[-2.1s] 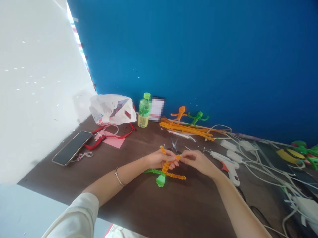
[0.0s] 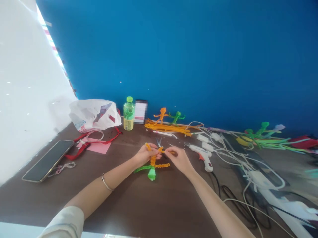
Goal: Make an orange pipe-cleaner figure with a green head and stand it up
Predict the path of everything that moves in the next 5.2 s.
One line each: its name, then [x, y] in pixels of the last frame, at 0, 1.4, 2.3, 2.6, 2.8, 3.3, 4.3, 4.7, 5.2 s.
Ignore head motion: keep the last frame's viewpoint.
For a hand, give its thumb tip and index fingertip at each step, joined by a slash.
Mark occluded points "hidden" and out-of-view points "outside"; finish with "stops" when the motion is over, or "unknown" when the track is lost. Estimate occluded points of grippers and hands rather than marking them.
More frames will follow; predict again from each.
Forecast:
orange pipe-cleaner figure with green head: [153, 162] [156, 163] [155, 160] [156, 162] [157, 165] [158, 174] [158, 166] [161, 167] [160, 179]
left hand: [160, 150]/[156, 147] [163, 151]/[161, 154] [158, 150]/[157, 150] [159, 151]/[159, 154] [159, 154]/[159, 157] [166, 165]/[165, 164] [162, 154]/[162, 155] [162, 156]/[163, 156] [167, 172]/[167, 169]
right hand: [166, 151]/[165, 154] [162, 149]/[160, 151] [162, 152]/[159, 152] [163, 154]/[162, 154] [163, 155]/[162, 156] [166, 159]/[165, 159] [163, 155]/[161, 158] [164, 157]/[164, 158] [173, 167]/[169, 169]

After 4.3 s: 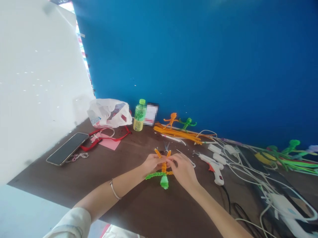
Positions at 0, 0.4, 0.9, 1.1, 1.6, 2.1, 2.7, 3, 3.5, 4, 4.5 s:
orange pipe-cleaner figure with green head: [164, 169] [166, 171] [165, 183] [164, 183] [164, 168] [164, 168] [164, 166] [164, 169] [162, 169] [163, 170] [164, 162]
left hand: [169, 158]/[168, 159] [168, 160]/[170, 160] [173, 176]/[173, 173] [174, 179]/[173, 174] [168, 159]/[164, 158] [167, 156]/[162, 156] [166, 156]/[161, 156] [169, 160]/[164, 158] [168, 163]/[168, 163] [168, 159]/[166, 159] [165, 154]/[164, 151]
right hand: [170, 159]/[167, 162] [171, 161]/[170, 163] [179, 173]/[175, 174] [178, 173]/[175, 176] [171, 157]/[169, 159] [166, 157]/[166, 157] [168, 157]/[166, 156] [170, 160]/[170, 163] [170, 162]/[170, 165] [171, 161]/[170, 162] [169, 163]/[170, 161]

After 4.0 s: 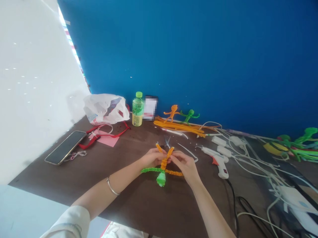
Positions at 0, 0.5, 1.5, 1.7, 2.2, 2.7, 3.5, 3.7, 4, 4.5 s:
orange pipe-cleaner figure with green head: [163, 165] [164, 158] [164, 143] [165, 145] [166, 146] [164, 147] stops
left hand: [168, 155]/[166, 154] [164, 149]/[164, 146] [164, 150]/[163, 146] [165, 151]/[164, 147] [165, 150]/[163, 148] [165, 151]/[164, 148] [166, 154]/[167, 150] [166, 153]/[165, 150] [166, 150]/[166, 151] [166, 154]/[166, 151]
right hand: [171, 156]/[171, 157] [169, 158]/[170, 156] [170, 152]/[168, 151] [169, 152]/[167, 151] [169, 153]/[167, 152] [169, 154]/[166, 154] [169, 154]/[169, 155] stops

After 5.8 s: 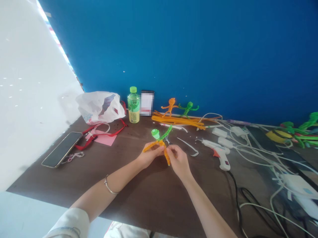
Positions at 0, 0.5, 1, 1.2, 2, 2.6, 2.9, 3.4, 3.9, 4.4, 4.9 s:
orange pipe-cleaner figure with green head: [161, 143] [164, 144] [164, 145] [164, 145] [165, 145] [165, 147] [166, 149] [163, 144] stops
left hand: [164, 147]/[165, 146] [165, 150]/[164, 145] [165, 150]/[164, 146] [165, 150]/[163, 146] [165, 151]/[165, 147] [166, 152]/[166, 150] [167, 154]/[167, 152] [162, 148]/[162, 146] stops

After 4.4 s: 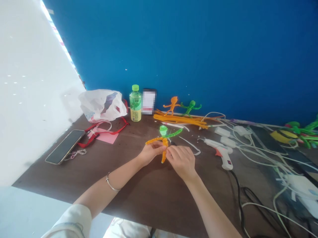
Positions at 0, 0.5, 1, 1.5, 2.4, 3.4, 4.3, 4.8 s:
orange pipe-cleaner figure with green head: [165, 142] [165, 143] [165, 140] [161, 139] [169, 147] [166, 153] [167, 148] [165, 150]
left hand: [165, 147]/[164, 145] [165, 148]/[165, 145] [165, 146]/[165, 142] [162, 142]/[162, 141] [160, 139]/[161, 135] [159, 140]/[160, 138] [167, 149]/[166, 146] [157, 137]/[155, 132]
right hand: [170, 150]/[168, 152] [168, 149]/[167, 149] [171, 148]/[168, 146] [171, 146]/[171, 144] [185, 142]/[185, 143] [177, 143]/[177, 139] [180, 141]/[181, 136] [179, 142]/[180, 136]

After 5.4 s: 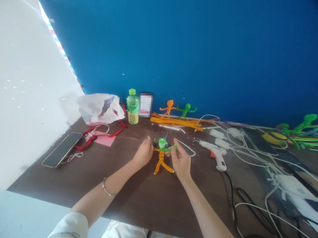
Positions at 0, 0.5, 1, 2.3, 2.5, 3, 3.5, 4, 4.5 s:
orange pipe-cleaner figure with green head: [161, 155] [163, 149] [164, 151] [153, 143] [153, 142] [150, 140] [151, 141] [160, 143] [192, 113]
left hand: [154, 144]/[154, 137] [148, 135]/[155, 136] [152, 139]/[153, 142] [158, 146]/[156, 144] [157, 144]/[153, 142] [155, 142]/[153, 141] [155, 143]/[154, 140] [162, 149]/[162, 144] [158, 145]/[158, 144]
right hand: [172, 147]/[174, 138] [184, 141]/[176, 141] [181, 143]/[181, 151] [164, 154]/[160, 149] [168, 153]/[162, 146] [169, 151]/[169, 147] [158, 159]/[154, 156] [166, 134]/[164, 130] [196, 104]/[196, 101]

